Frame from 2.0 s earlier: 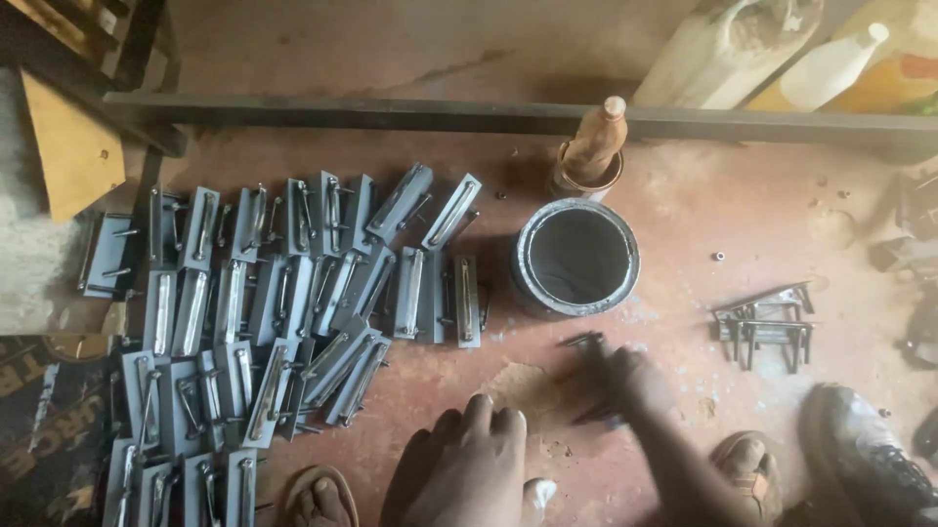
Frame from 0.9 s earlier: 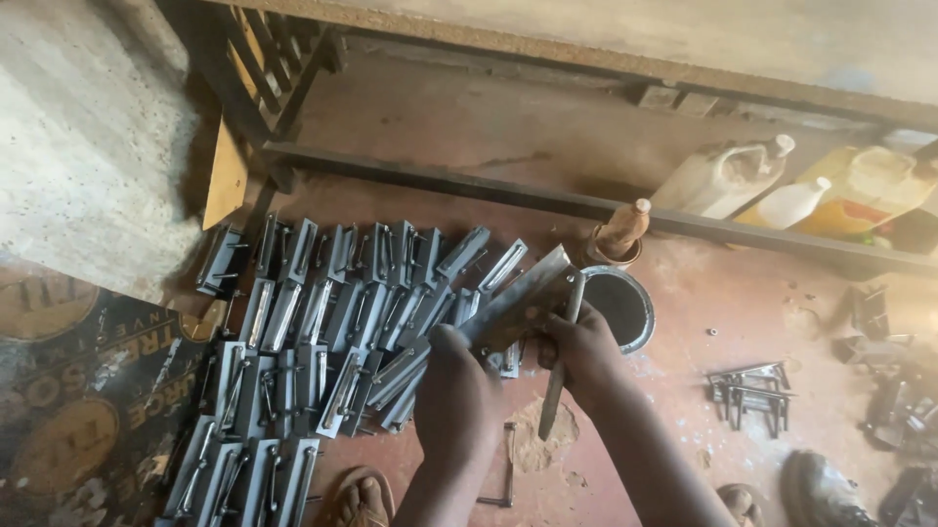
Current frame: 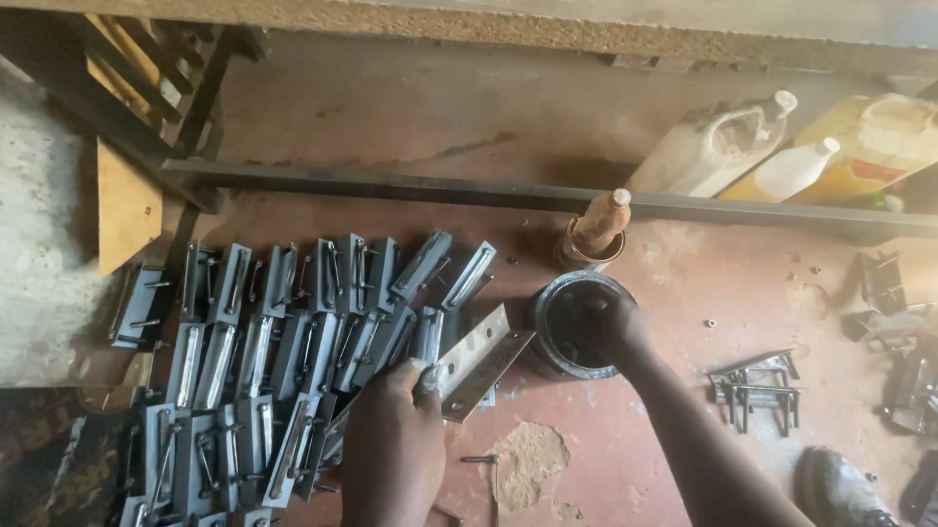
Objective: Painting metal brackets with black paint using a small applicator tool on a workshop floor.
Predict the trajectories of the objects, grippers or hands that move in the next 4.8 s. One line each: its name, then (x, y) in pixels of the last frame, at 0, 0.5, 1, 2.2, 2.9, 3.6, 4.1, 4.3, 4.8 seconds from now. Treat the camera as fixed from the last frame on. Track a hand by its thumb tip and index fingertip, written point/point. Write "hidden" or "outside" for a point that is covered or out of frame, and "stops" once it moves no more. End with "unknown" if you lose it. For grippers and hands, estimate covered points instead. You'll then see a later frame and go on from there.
flat paintbrush: (594, 310) (574, 317) (632, 319) (615, 322) (666, 307) (701, 296) (621, 338) (616, 347) (613, 355)
metal angle bracket with holes: (478, 360) (468, 362) (531, 346) (536, 372) (522, 364) (502, 349) (546, 354) (548, 362) (542, 366)
left hand: (427, 383)/(439, 379) (422, 376)/(436, 385) (481, 360)/(472, 342) (460, 349)/(486, 375) (433, 348)/(450, 348) (406, 343)/(431, 328) (473, 390)/(485, 372) (474, 397)/(496, 376) (484, 394)/(506, 373)
right hand: (575, 309)/(578, 300) (569, 323)/(564, 308) (661, 311)/(652, 309) (651, 318)/(621, 305) (714, 311)/(692, 298) (739, 290)/(712, 282) (647, 312)/(635, 318) (626, 322)/(623, 335) (629, 325)/(622, 325)

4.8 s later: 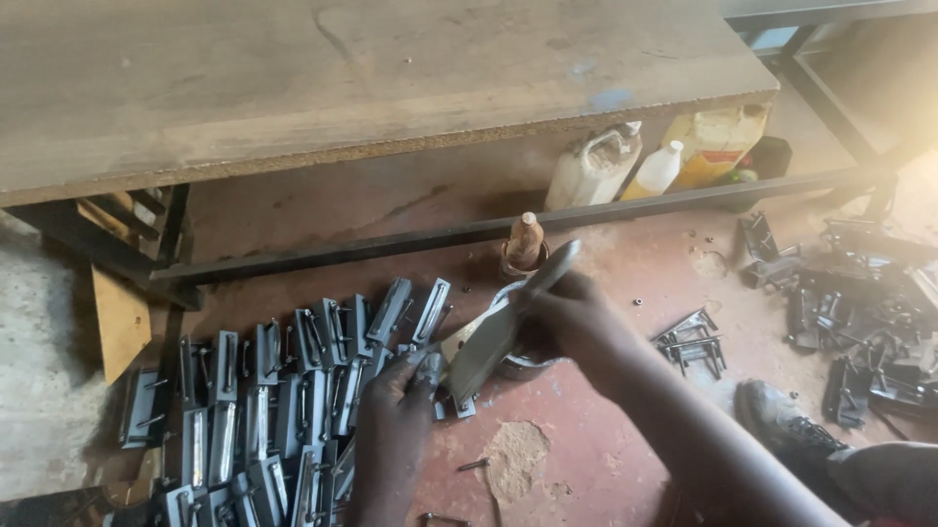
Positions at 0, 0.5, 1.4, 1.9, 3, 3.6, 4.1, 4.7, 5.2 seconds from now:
flat paintbrush: (511, 318) (584, 290) (538, 302) (570, 291) (593, 251) (538, 290) (504, 315) (488, 307) (534, 329)
metal angle bracket with holes: (469, 340) (469, 348) (459, 336) (450, 332) (465, 331) (406, 401) (428, 368) (460, 362) (444, 356)
left hand: (431, 368)/(447, 352) (398, 367)/(404, 348) (393, 370)/(407, 348) (380, 357)/(389, 337) (429, 369)/(431, 354) (367, 390)/(385, 373) (369, 400)/(371, 371) (384, 387)/(402, 357) (377, 377)/(385, 359)
right hand: (515, 294)/(514, 297) (597, 277)/(592, 297) (546, 290)/(534, 287) (582, 273)/(574, 280) (603, 237)/(600, 244) (564, 280)/(554, 279) (526, 305)/(523, 305) (509, 290)/(511, 297) (535, 331)/(523, 315)

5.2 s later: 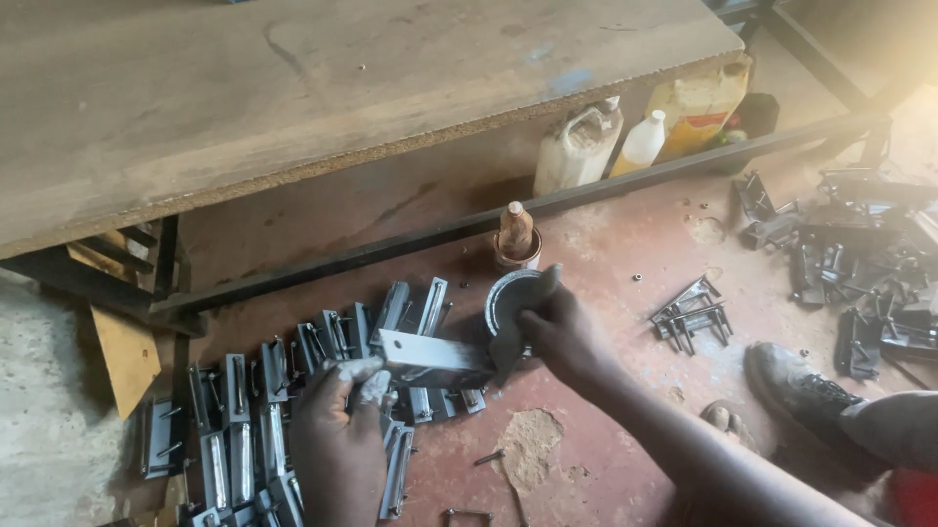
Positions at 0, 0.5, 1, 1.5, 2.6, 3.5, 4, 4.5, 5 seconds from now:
flat paintbrush: (525, 322) (514, 329) (520, 314) (538, 291) (491, 304) (529, 301) (501, 309) (525, 295) (475, 315)
metal angle bracket with holes: (435, 360) (425, 361) (402, 355) (388, 346) (457, 358) (412, 355) (416, 352) (413, 347) (446, 354)
left hand: (370, 388)/(376, 370) (357, 379)/(359, 372) (330, 375)/(323, 365) (317, 376)/(317, 367) (389, 380)/(394, 371) (349, 381)/(342, 363) (366, 371)/(365, 360) (351, 375)/(350, 361) (394, 375)/(395, 354)
right hand: (525, 323)/(513, 309) (533, 308)/(528, 309) (538, 293)/(532, 290) (560, 276)/(549, 279) (509, 288)/(504, 295) (538, 298)/(535, 312) (515, 305)/(508, 304) (536, 288)/(529, 293) (486, 299)/(484, 303)

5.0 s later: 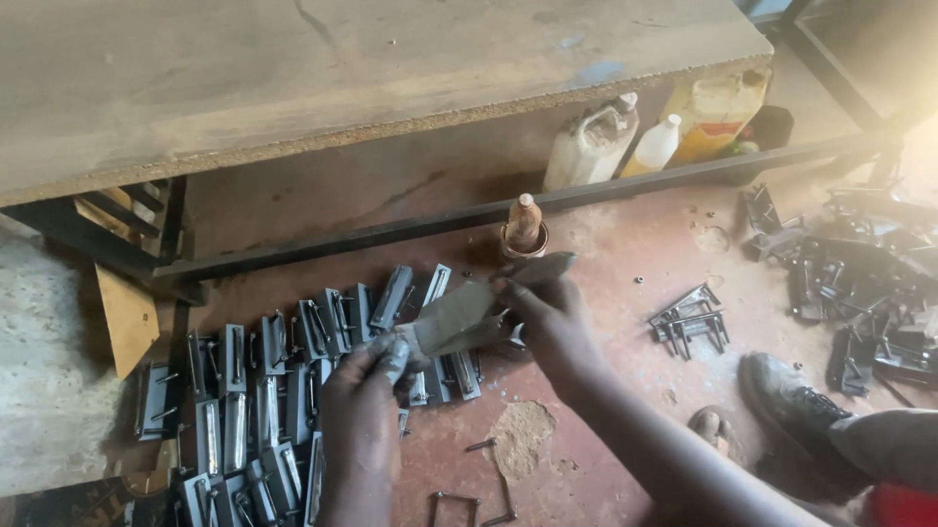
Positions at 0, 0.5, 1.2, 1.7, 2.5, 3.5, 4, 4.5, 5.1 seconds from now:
flat paintbrush: (487, 300) (563, 278) (574, 299) (517, 311) (489, 324) (532, 305) (497, 313) (518, 323) (508, 338)
metal angle bracket with holes: (454, 337) (455, 347) (429, 346) (423, 378) (453, 376) (392, 397) (414, 394) (407, 366) (418, 355)
left hand: (402, 353)/(404, 333) (396, 358)/(404, 340) (353, 360)/(357, 340) (364, 375)/(363, 358) (405, 367)/(403, 345) (355, 389)/(359, 377) (358, 391)/(355, 371) (348, 364)/(344, 352) (359, 357)/(358, 345)
right hand: (499, 285)/(496, 289) (558, 273)/(559, 288) (577, 290)/(574, 299) (527, 294)/(523, 298) (516, 308)/(505, 308) (552, 289)/(545, 291) (509, 305)/(508, 313) (525, 323)/(515, 306) (525, 326)/(516, 331)

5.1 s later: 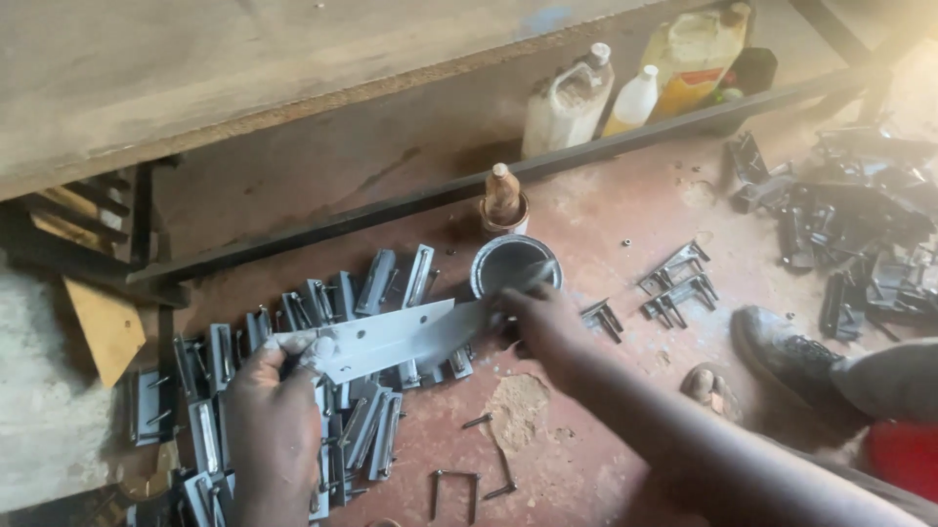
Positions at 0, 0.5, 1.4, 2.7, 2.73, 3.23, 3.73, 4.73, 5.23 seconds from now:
flat paintbrush: (484, 313) (511, 309) (430, 353) (509, 460) (507, 463) (531, 441) (576, 399) (542, 378) (509, 365)
metal angle bracket with holes: (387, 340) (364, 393) (401, 368) (293, 393) (292, 395) (322, 387) (366, 374) (430, 346) (454, 356)
square metal U-bolt: (456, 479) (456, 479) (456, 479) (456, 479) (451, 484) (459, 457) (493, 357) (457, 350) (462, 368)
left hand: (324, 347)/(323, 335) (326, 381)/(340, 366) (383, 371)/(389, 351) (234, 425)/(249, 396) (234, 426)/(250, 398) (255, 411)/(271, 396) (299, 381)/(321, 355) (364, 338)/(376, 320) (399, 353)/(419, 356)
right hand: (500, 299)/(492, 305) (511, 299)/(500, 296) (427, 362)/(425, 349) (470, 470)/(478, 462) (469, 470)/(477, 465) (467, 457)/(469, 454) (528, 354)/(530, 374) (488, 352)/(505, 370) (479, 365)/(500, 346)

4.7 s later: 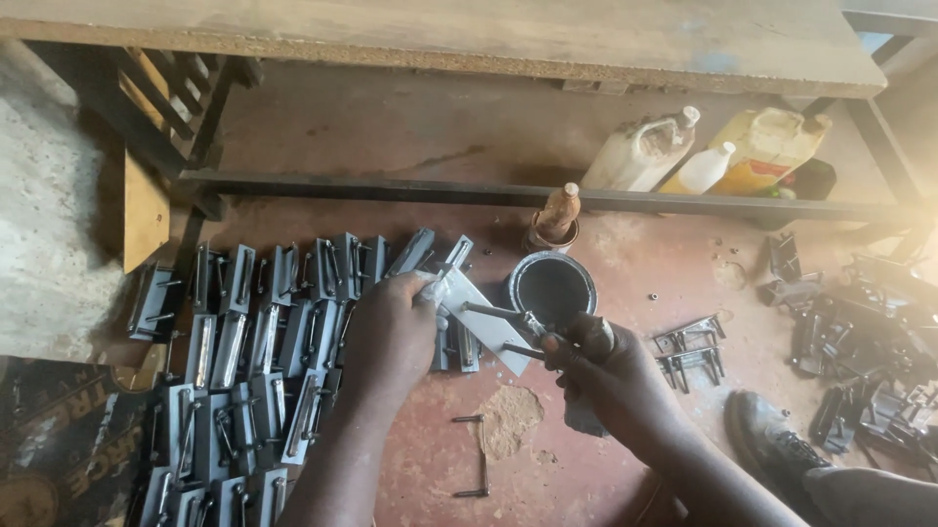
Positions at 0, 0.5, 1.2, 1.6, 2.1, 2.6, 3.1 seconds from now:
flat paintbrush: (589, 381) (559, 360) (555, 365) (549, 380) (586, 412) (538, 427) (574, 408)
metal angle bracket with holes: (487, 321) (508, 336) (531, 435) (539, 409) (531, 357) (508, 332) (483, 354)
square metal U-bolt: (520, 329) (519, 348) (528, 402) (527, 412) (548, 340) (521, 349) (489, 357)
left hand: (430, 292)/(441, 281) (458, 317)/(474, 326) (498, 419)/(501, 439) (498, 386)/(520, 384) (507, 376)/(494, 419) (515, 338)/(530, 389) (479, 342)/(476, 394)
right hand: (545, 341)/(553, 363) (529, 351)/(555, 340) (541, 385)/(515, 367) (579, 406)/(571, 398) (556, 363)/(552, 364) (511, 355)/(515, 360) (542, 344)/(516, 358)

